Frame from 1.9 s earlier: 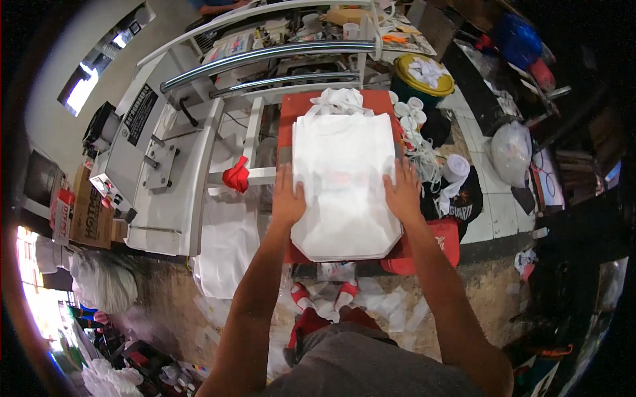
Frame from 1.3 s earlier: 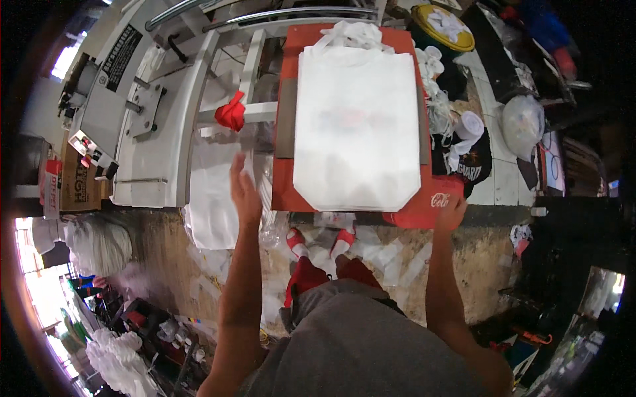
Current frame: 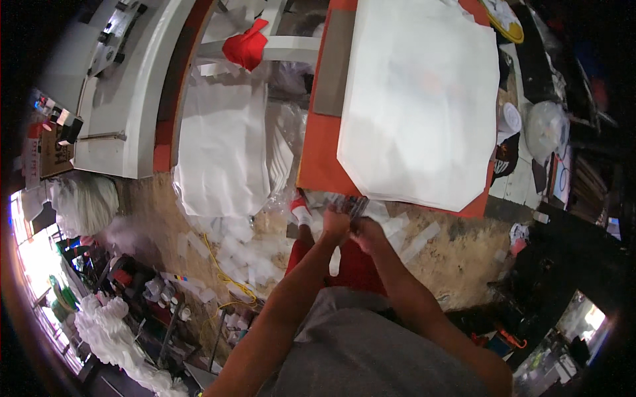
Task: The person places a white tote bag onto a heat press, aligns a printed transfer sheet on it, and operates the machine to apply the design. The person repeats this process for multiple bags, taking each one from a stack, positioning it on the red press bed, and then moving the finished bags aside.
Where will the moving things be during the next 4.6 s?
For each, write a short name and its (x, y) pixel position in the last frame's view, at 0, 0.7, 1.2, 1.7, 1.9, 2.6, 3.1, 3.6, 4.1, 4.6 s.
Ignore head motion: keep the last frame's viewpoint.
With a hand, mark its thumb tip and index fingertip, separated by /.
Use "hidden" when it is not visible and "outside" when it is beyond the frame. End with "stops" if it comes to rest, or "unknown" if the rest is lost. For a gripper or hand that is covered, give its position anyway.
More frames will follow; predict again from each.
printed DepED transfer sheet: (347, 206) (359, 210) (377, 215) (395, 220) (381, 264) (425, 79) (429, 80) (426, 79) (427, 78) (431, 74)
left hand: (348, 206)/(346, 201) (309, 181)/(310, 172) (288, 240)/(289, 236) (319, 228)/(319, 219) (333, 254)/(337, 239) (371, 60)/(358, 43) (383, 78)/(380, 53) (377, 99)/(383, 76) (378, 98)/(382, 74) (113, 111)/(101, 100)
right hand: (355, 224)/(353, 222) (378, 205)/(377, 205) (389, 190)/(387, 193) (415, 234)/(413, 238) (424, 264)/(422, 267) (481, 91)/(493, 82) (448, 122)/(462, 103) (448, 120)/(461, 102) (449, 119)/(461, 100) (457, 121)/(467, 103)

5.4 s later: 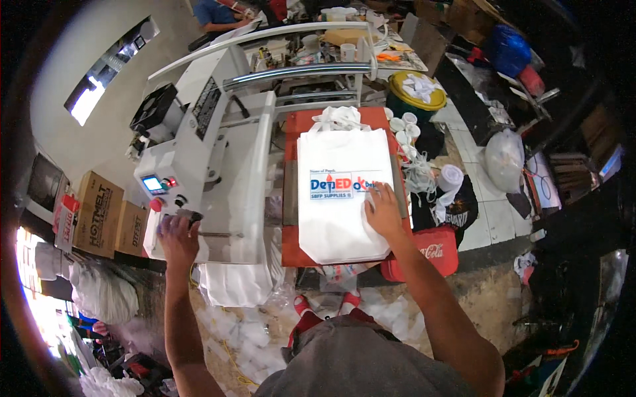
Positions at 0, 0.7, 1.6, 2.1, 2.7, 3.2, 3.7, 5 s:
white sliding heat press head: (209, 164) (313, 154) (339, 156) (335, 160) stops
printed DepED transfer sheet: hidden (173, 204) (173, 204) (173, 204) (174, 204) (165, 308) hidden hidden
white tote bag: hidden hidden (212, 267) (212, 267) (212, 267) (212, 267) (223, 268) (77, 281)
left hand: (196, 225)/(188, 221) (306, 238)/(306, 221) (210, 279)/(209, 274) (178, 229)/(177, 223) (163, 203)/(162, 202) (182, 322)/(180, 324) (190, 321)/(190, 323) (56, 249)/(49, 237)
right hand: (369, 203)/(373, 188) (328, 233)/(325, 219) (345, 223)/(362, 209) (230, 238)/(221, 222) (201, 242)/(201, 226) (270, 262)/(284, 260) (261, 273)/(281, 268) (82, 277)/(77, 253)

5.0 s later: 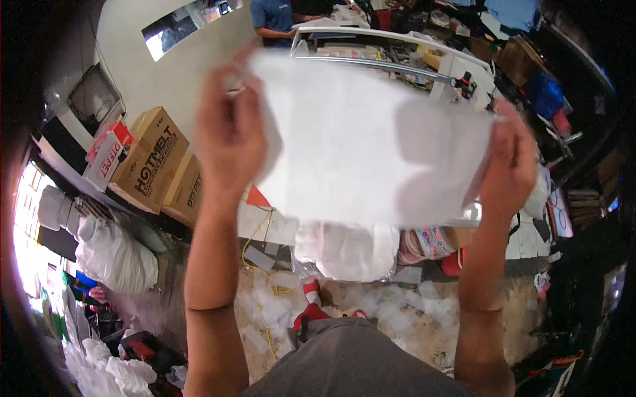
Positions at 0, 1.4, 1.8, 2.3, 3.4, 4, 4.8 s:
white tote bag: (368, 144) (311, 155) (316, 163) (310, 154) (312, 159) stops
printed DepED transfer sheet: hidden hidden hidden hidden hidden (408, 231) (307, 145)
left hand: (248, 87)/(242, 60) (309, 152)/(312, 139) (308, 135)/(307, 122) (278, 183)/(272, 164) (285, 317)/(282, 313) (403, 252)/(399, 246) (287, 154)/(286, 153)
right hand: (503, 130)/(504, 107) (317, 152)/(320, 139) (334, 139)/(344, 127) (338, 191)/(348, 173) (440, 243)/(443, 244) (414, 242)/(415, 238) (331, 176)/(335, 161)

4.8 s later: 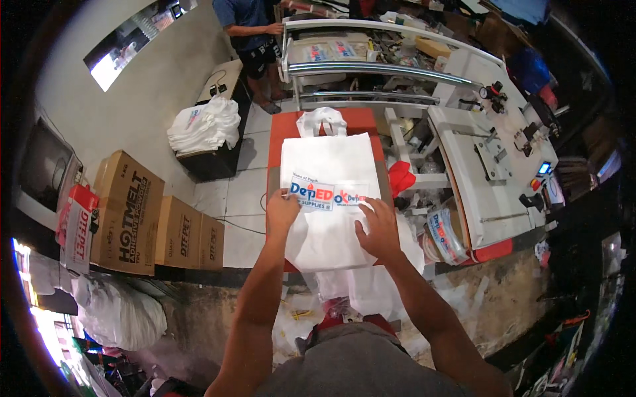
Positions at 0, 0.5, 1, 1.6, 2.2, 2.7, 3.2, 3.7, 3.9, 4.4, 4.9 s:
white sliding heat press head: (497, 164) (497, 164) (497, 164) (497, 164) (503, 160) (489, 157) (428, 154) (340, 159) (325, 154) (307, 164) (307, 164)
left hand: (293, 196)/(290, 193) (297, 199)/(287, 193) (300, 219)/(295, 203) unknown
right hand: (360, 224)/(363, 206) (351, 218)/(355, 199) (354, 220)/(357, 199) (354, 218)/(358, 195) (516, 209)/(527, 200) (508, 201)/(516, 193) (442, 213)/(450, 211) (359, 223)/(356, 215) (349, 223)/(342, 210) (471, 254)/(470, 247) (511, 198)/(511, 195)

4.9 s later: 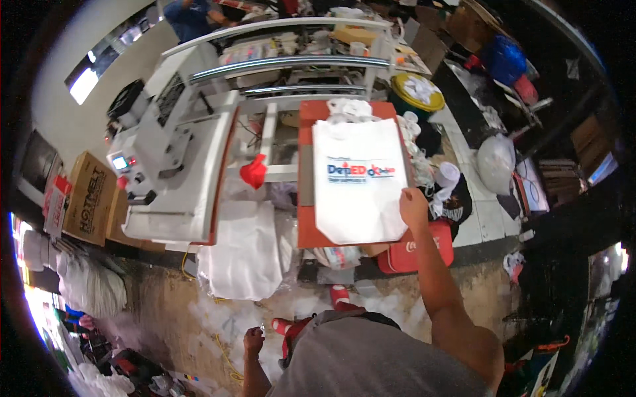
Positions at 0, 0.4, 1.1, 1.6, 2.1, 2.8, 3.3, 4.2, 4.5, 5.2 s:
stack of white tote bags: (360, 180) (360, 180) (360, 180) (365, 179) (345, 197) outside hidden outside outside hidden
printed DepED transfer sheet: (361, 171) (356, 172) (330, 292) hidden hidden hidden hidden hidden hidden hidden
left hand: (258, 332)/(260, 331) (273, 353)/(276, 354) (277, 246)/(277, 246) (329, 215)/(316, 214) (326, 248)/(310, 234) outside outside outside outside outside
right hand: (401, 194)/(402, 190) (389, 163)/(392, 159) (362, 293)/(362, 290) (395, 293)/(397, 289) (339, 227)/(315, 220) outside unknown

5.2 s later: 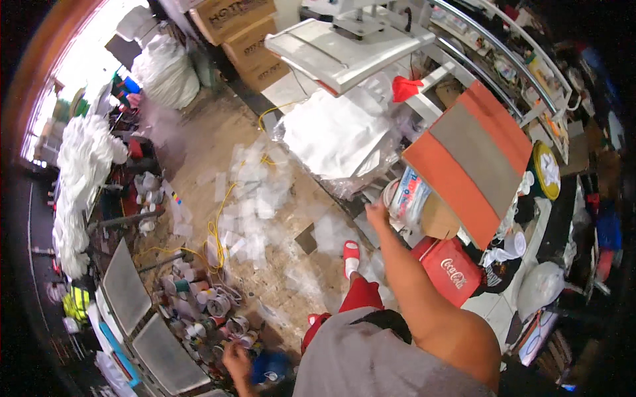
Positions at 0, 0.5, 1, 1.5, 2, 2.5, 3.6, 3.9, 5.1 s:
white tote bag: (336, 129) (340, 131) (339, 132) (474, 63) (463, 166) (465, 165) (460, 168) (457, 168) (457, 182)
left hand: (235, 349)/(236, 346) (263, 346)/(263, 344) (259, 161)/(277, 171) outside (437, 142)/(442, 131) (442, 139)/(442, 127) (428, 148)/(420, 146) (423, 150)/(415, 150) (277, 209)/(269, 209)
right hand: (364, 205)/(370, 209) (362, 152)/(365, 156) (384, 139)/(386, 133) (560, 125)/(568, 108) (484, 198)/(486, 194) (492, 199)/(496, 196) (484, 217)/(483, 227) (480, 216)/(478, 225) (409, 220)/(413, 222)

